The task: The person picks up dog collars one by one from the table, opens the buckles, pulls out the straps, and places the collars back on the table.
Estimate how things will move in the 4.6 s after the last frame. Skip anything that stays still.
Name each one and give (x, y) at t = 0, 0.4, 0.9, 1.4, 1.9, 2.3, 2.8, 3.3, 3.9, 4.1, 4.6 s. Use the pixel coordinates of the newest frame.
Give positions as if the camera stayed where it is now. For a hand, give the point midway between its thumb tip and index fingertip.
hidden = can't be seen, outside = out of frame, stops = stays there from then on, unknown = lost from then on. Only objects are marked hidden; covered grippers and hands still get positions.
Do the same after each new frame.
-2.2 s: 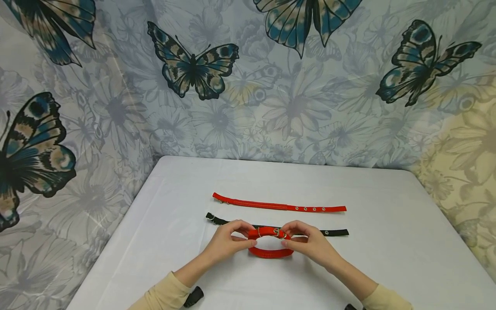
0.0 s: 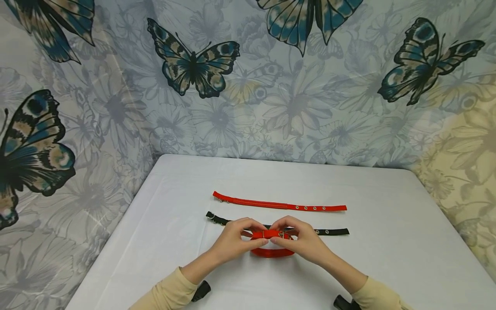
red dog collar: (272, 252) (272, 253) (273, 253) (272, 253) (272, 254) (273, 253) (274, 253) (273, 255) (272, 255) (273, 263) (267, 263)
left hand: (274, 237) (274, 237) (274, 236) (274, 237) (273, 237) (273, 237) (274, 236) (274, 236) (272, 234) (273, 231) (272, 224)
right hand: (278, 235) (279, 235) (281, 234) (277, 235) (276, 235) (278, 234) (279, 232) (275, 235) (278, 226) (280, 219) (287, 210)

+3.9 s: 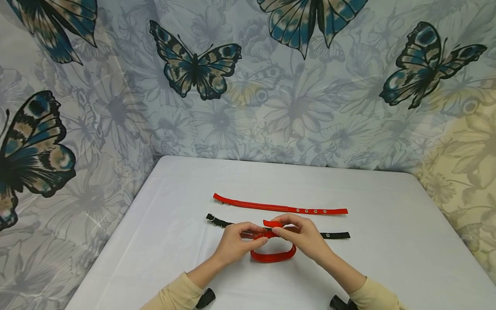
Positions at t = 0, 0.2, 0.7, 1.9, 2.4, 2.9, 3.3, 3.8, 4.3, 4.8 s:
red dog collar: (273, 258) (273, 266) (268, 266) (260, 268) (260, 268) (260, 268) (261, 269) (265, 270) stops
left hand: (273, 237) (274, 234) (272, 226) (279, 228) (278, 228) (276, 227) (271, 226) (268, 227) stops
right hand: (279, 229) (281, 221) (288, 212) (289, 213) (288, 213) (285, 226) (282, 243) (283, 237) stops

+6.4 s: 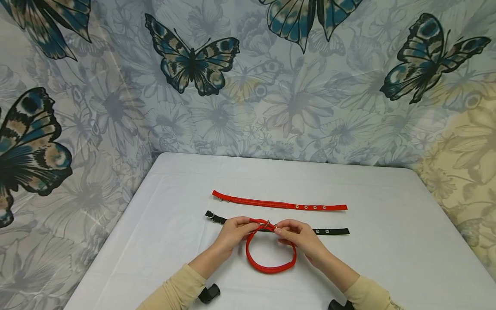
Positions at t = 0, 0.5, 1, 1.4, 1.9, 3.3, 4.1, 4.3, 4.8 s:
red dog collar: (271, 270) (273, 271) (275, 271) (276, 272) (277, 273) (280, 272) (280, 274) (281, 274) (282, 281)
left hand: (265, 225) (264, 226) (266, 229) (265, 228) (269, 230) (266, 231) (267, 232) (267, 233) (269, 238)

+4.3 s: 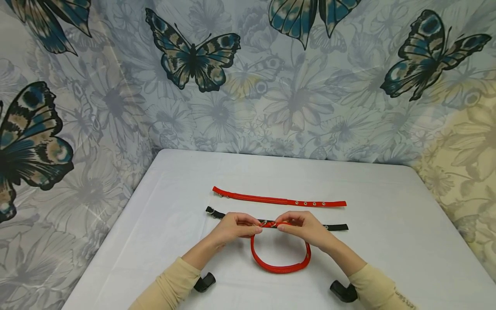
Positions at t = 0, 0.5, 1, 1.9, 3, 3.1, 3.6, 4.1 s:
red dog collar: (281, 270) (282, 275) (280, 276) (279, 273) (277, 261) (276, 259) (276, 250) (282, 251)
left hand: (267, 229) (269, 233) (269, 234) (269, 236) (262, 226) (258, 223) (245, 220) (228, 232)
right hand: (283, 227) (287, 233) (286, 233) (285, 236) (286, 231) (289, 228) (326, 224) (352, 250)

